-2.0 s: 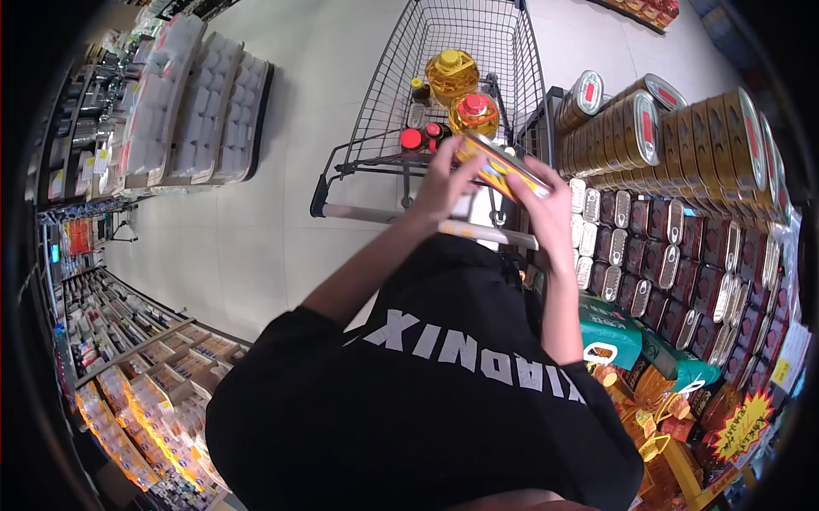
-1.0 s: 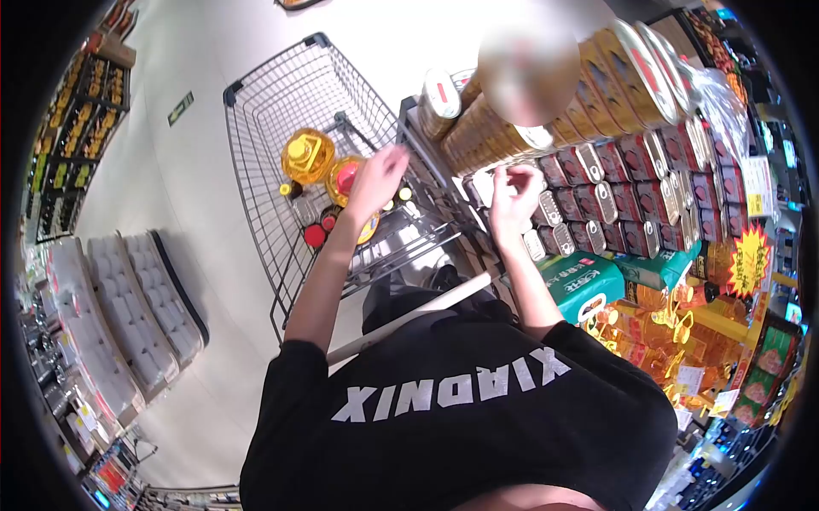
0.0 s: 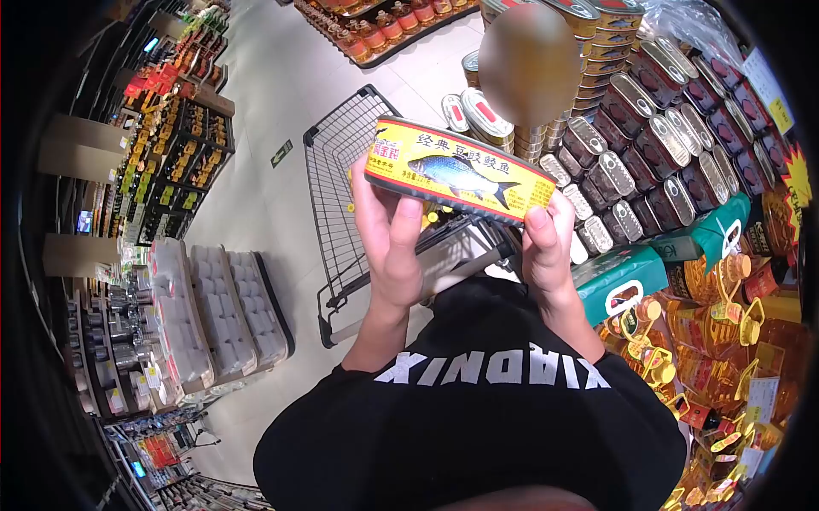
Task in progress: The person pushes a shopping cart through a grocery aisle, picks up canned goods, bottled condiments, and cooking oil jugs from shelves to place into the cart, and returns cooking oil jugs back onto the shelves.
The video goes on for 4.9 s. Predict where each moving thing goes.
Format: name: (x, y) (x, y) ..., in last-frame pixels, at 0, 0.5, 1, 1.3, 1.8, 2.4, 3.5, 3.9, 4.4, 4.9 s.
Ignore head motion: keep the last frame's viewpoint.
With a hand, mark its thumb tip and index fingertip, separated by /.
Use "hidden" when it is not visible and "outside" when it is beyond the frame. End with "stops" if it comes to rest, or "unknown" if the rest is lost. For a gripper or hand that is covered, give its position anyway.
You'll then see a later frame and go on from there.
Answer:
oval yellow fish can: (459, 171) (469, 204) (482, 211) (410, 212) (411, 236) (408, 229) stops
red and blue luncheon meat can: hidden hidden hidden hidden hidden hidden (640, 236) (583, 228) (345, 247) (375, 258)
left hand: (409, 198)/(392, 145) (424, 176)/(479, 166) (466, 216)/(452, 194) (389, 211)/(395, 207) (393, 240)/(397, 239) (504, 176)/(506, 170) (632, 212)/(637, 195) (569, 243)/(566, 202) (354, 250)/(342, 237) (372, 259)/(370, 256)
right hand: (527, 208)/(499, 178) (464, 263)/(525, 223) (503, 223)/(504, 203) (411, 224)/(419, 193) (418, 227)/(421, 223) (593, 200)/(605, 194) (672, 233)/(663, 227) (597, 243)/(593, 201) (357, 245)/(350, 233) (378, 258)/(371, 251)

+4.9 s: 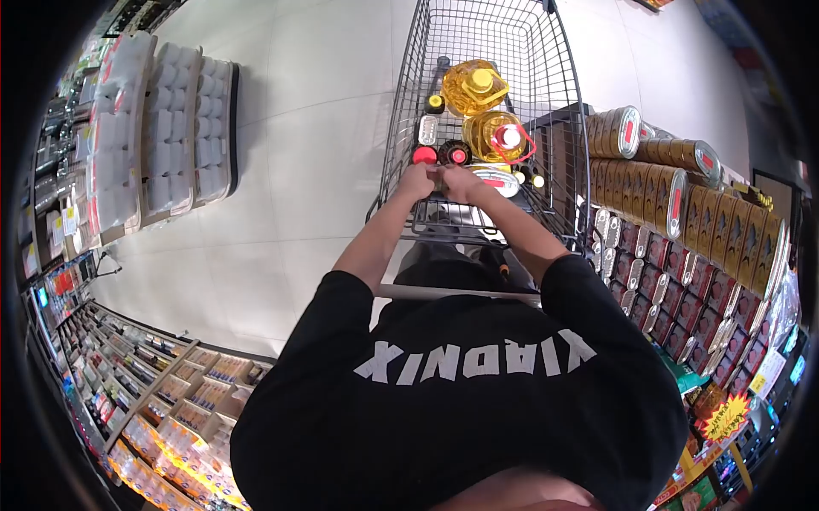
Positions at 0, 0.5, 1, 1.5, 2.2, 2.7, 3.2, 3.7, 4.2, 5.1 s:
metal shopping cart: (484, 128) (473, 105) (464, 50) outside outside outside outside (674, 15) (717, 62) (752, 112)
red and blue luncheon meat can: (436, 181) (676, 112) stops
left hand: (430, 179)/(426, 171) (396, 255)/(388, 243) (357, 142)/(350, 133) (358, 24)/(361, 8) outside outside outside outside (668, 5)/(669, 6) (724, 59)/(724, 58)
right hand: (447, 189)/(440, 173) (550, 240)/(561, 247) (512, 212)/(530, 213) (472, 113)/(489, 120) (402, 24)/(415, 34) outside/(429, 2) outside (622, 24)/(630, 27) (691, 78)/(698, 81) (737, 123)/(743, 127)

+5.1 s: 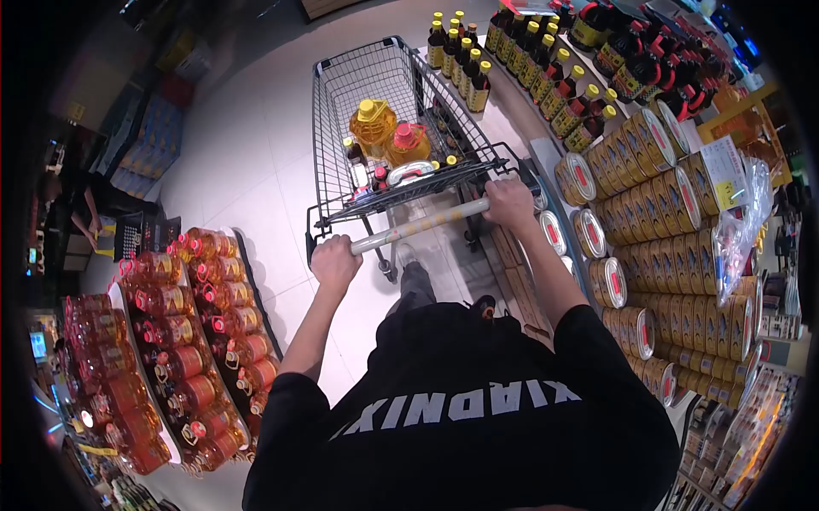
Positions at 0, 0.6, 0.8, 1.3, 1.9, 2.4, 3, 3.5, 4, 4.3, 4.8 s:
metal shopping cart: (390, 134) (371, 94) (369, 86) (360, 81) (360, 75) (371, 54) (386, 34) (408, 17) (442, 10) (452, 10) (457, 5)
left hand: (351, 250)/(346, 249) (317, 170)/(313, 167) (311, 155)/(307, 153) (297, 135)/(295, 134) (269, 114)/(264, 105) (271, 75)/(269, 69) (290, 26)/(289, 23) outside outside outside outside
right hand: (486, 207)/(491, 195) (445, 131)/(447, 121) (434, 119)/(436, 110) (412, 102)/(416, 94) (354, 90)/(364, 88) (327, 72)/(335, 74) (308, 42)/(312, 45) (332, 7)/(337, 8) outside outside outside

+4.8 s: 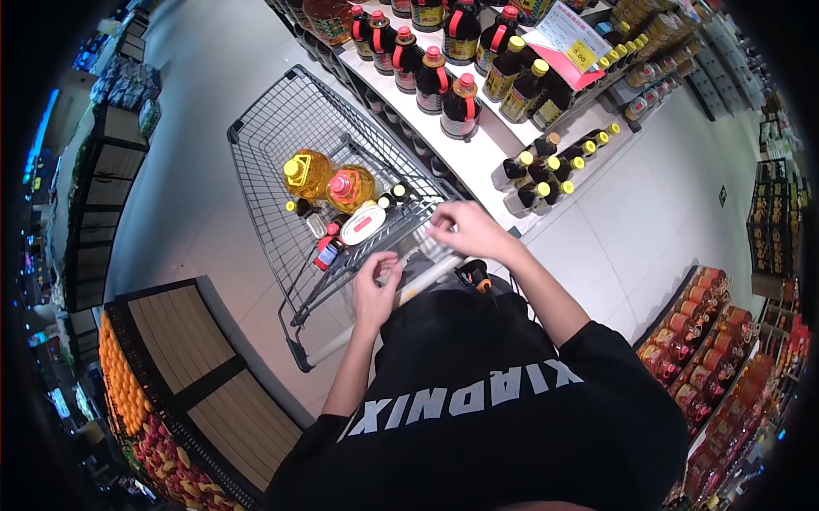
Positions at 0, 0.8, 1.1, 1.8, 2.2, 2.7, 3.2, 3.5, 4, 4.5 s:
large soy sauce bottle with red cap: (461, 110) (461, 142) (461, 142) (483, 228) (499, 258) (446, 190) (369, 151) (344, 144) (350, 149) (319, 44)
left hand: (399, 264)/(395, 256) (478, 138)/(470, 151) (470, 129)/(471, 146) (367, 205)/(372, 197) (379, 190)/(406, 227) (524, 183)/(494, 211) (416, 178)/(389, 177) (345, 138)/(353, 150) (356, 148)/(363, 152) (332, 157)/(339, 160)
right hand: (432, 232)/(439, 226) (462, 162)/(465, 161) (489, 158)/(493, 161) (562, 276)/(575, 179) (543, 294)/(603, 211) (514, 156)/(479, 190) (369, 146)/(372, 148) (337, 129)/(342, 139) (341, 146)/(350, 136) (381, 190)/(382, 179)

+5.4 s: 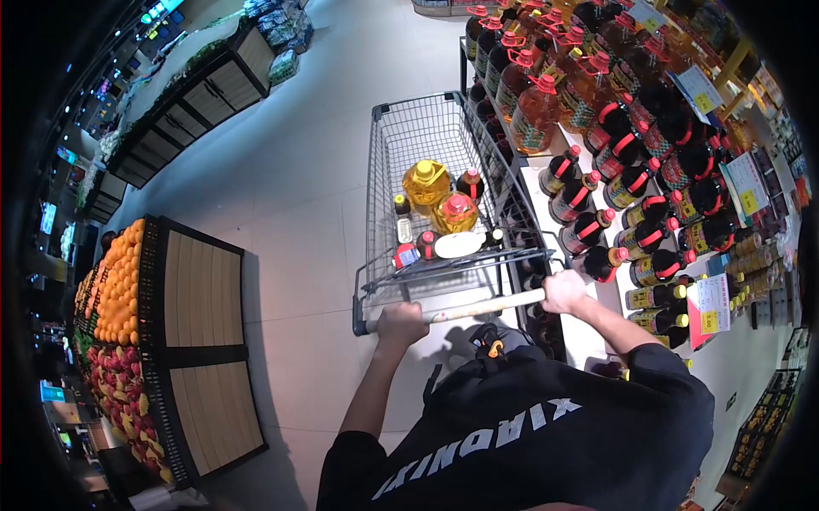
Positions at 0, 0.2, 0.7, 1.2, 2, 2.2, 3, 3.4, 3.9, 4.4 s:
metal shopping cart: (442, 204) (438, 173) (435, 116) (425, 76) (417, 43) (416, 36) (401, 24) (401, 17) (417, 13) (437, 9)
left hand: (421, 321)/(414, 316) (416, 280)/(409, 273) (404, 186)/(398, 180) (401, 115)/(395, 111) (392, 63)/(387, 58) (387, 53)/(383, 49) (343, 28)/(344, 27) (344, 18)/(345, 19) (361, 9)/(362, 9) (382, 2)/(381, 0)
right hand: (547, 299)/(554, 295) (541, 257)/(550, 255) (516, 170)/(525, 170) (495, 105)/(500, 102) (467, 52)/(469, 48) (458, 44)/(461, 41) (380, 30)/(387, 32) (362, 20)/(373, 25) (374, 7)/(376, 11) outside/(390, 4)

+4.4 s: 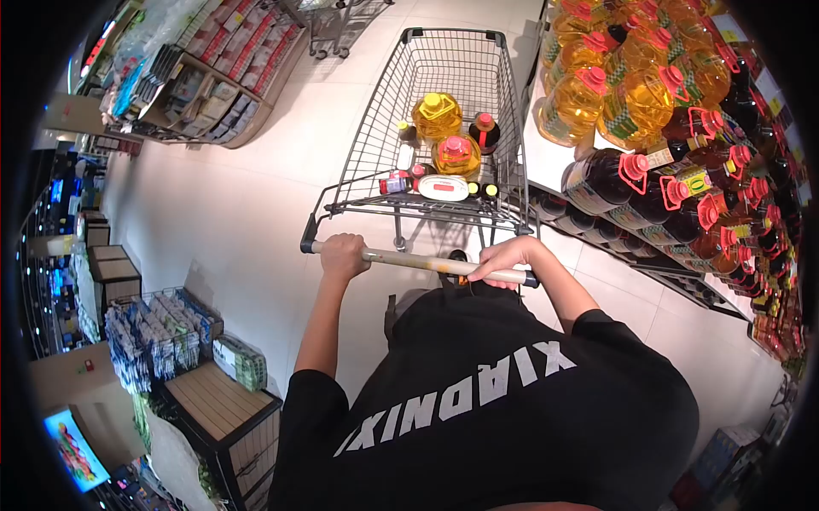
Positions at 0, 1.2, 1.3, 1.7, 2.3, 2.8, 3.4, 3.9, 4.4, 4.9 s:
metal shopping cart: (442, 141) (440, 32) (443, 23) outside outside outside outside outside outside outside
left hand: (363, 250)/(360, 251) (368, 112)/(365, 106) (371, 100)/(367, 94) (382, 52)/(379, 49) (409, 7)/(405, 8) outside outside outside outside outside
right hand: (470, 280)/(498, 285) (461, 135)/(479, 134) (463, 123)/(482, 122) (469, 67)/(484, 65) (485, 15)/(495, 14) outside/(510, 3) outside outside outside outside

